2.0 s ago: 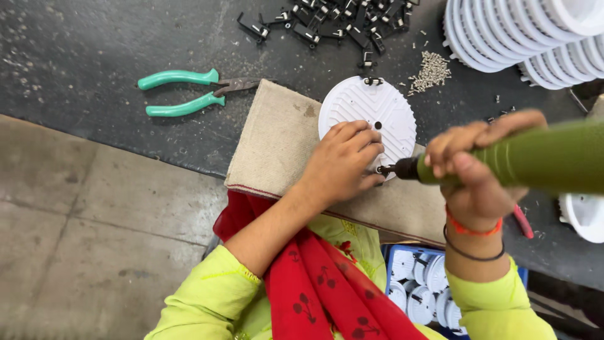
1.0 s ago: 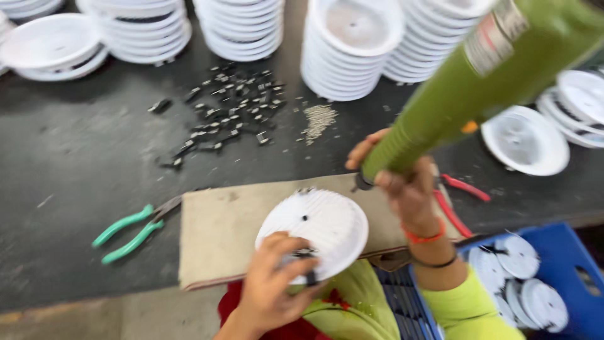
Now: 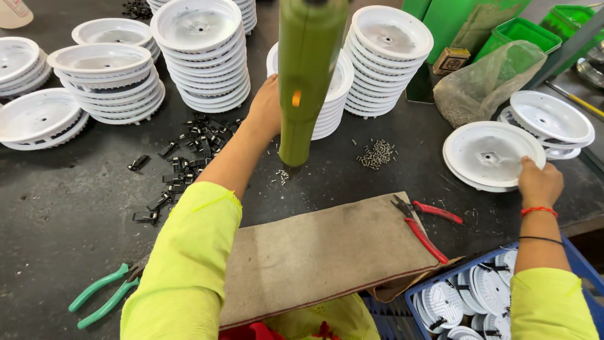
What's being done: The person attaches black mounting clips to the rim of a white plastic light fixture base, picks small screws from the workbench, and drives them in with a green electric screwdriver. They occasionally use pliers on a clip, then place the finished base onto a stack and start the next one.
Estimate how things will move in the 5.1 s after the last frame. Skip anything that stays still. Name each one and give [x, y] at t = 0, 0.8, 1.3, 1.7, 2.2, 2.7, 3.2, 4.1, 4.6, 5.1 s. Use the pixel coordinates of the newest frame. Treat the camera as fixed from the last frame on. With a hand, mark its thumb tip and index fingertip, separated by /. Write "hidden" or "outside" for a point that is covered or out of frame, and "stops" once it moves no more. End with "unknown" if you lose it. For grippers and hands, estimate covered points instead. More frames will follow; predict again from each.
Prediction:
green electric screwdriver: [306, 80] [364, 127] [359, 204] [357, 200] [360, 205] [343, 195] [342, 106] stops
white round fixture base: [494, 153] [409, 172] stops
white round fixture base: [330, 70] [254, 251] [252, 242] [252, 241] [250, 231] stops
black mounting clip: [236, 182] [236, 182] [236, 182] [236, 182] [236, 182] [236, 182] [236, 179] [220, 177] [294, 270] [291, 272]
left hand: [311, 103]/[314, 88] [254, 197]/[255, 201] [309, 270]/[272, 232] [307, 268]/[274, 228] [292, 267]/[271, 222] [288, 267]/[267, 223] [241, 185]/[233, 176] [229, 182]/[221, 166] [295, 279]/[292, 259] [288, 278]/[283, 273]
right hand: [522, 142]/[537, 147] [335, 147]/[345, 114] [339, 211]/[347, 198] [326, 209]/[336, 196] [304, 229]/[319, 209] [283, 233]/[297, 208] [334, 219]/[334, 202] [287, 257]/[286, 233] [315, 268]/[310, 261] [315, 270]/[308, 262]

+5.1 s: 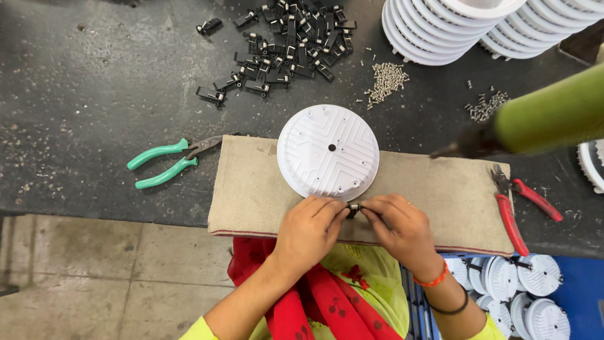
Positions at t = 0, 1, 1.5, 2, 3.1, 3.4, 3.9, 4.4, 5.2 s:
black mounting clip: [353, 210] [360, 207] [358, 204] [353, 204] [352, 198] [351, 199] [358, 211] [361, 197] [363, 188]
left hand: [344, 214]/[341, 207] [337, 196]/[347, 208] [350, 205]/[339, 203] [342, 183]/[341, 174] [350, 192]/[343, 187] [350, 194]/[340, 190] [356, 208]/[346, 206] [358, 196]/[349, 194] [357, 192]/[355, 191]
right hand: [370, 213]/[367, 204] [366, 217]/[358, 220] [360, 213]/[358, 215] [342, 209]/[359, 207] [360, 184]/[357, 177] [358, 182]/[355, 175] [366, 203]/[362, 197] [404, 89]/[404, 79] [376, 194]/[371, 187]

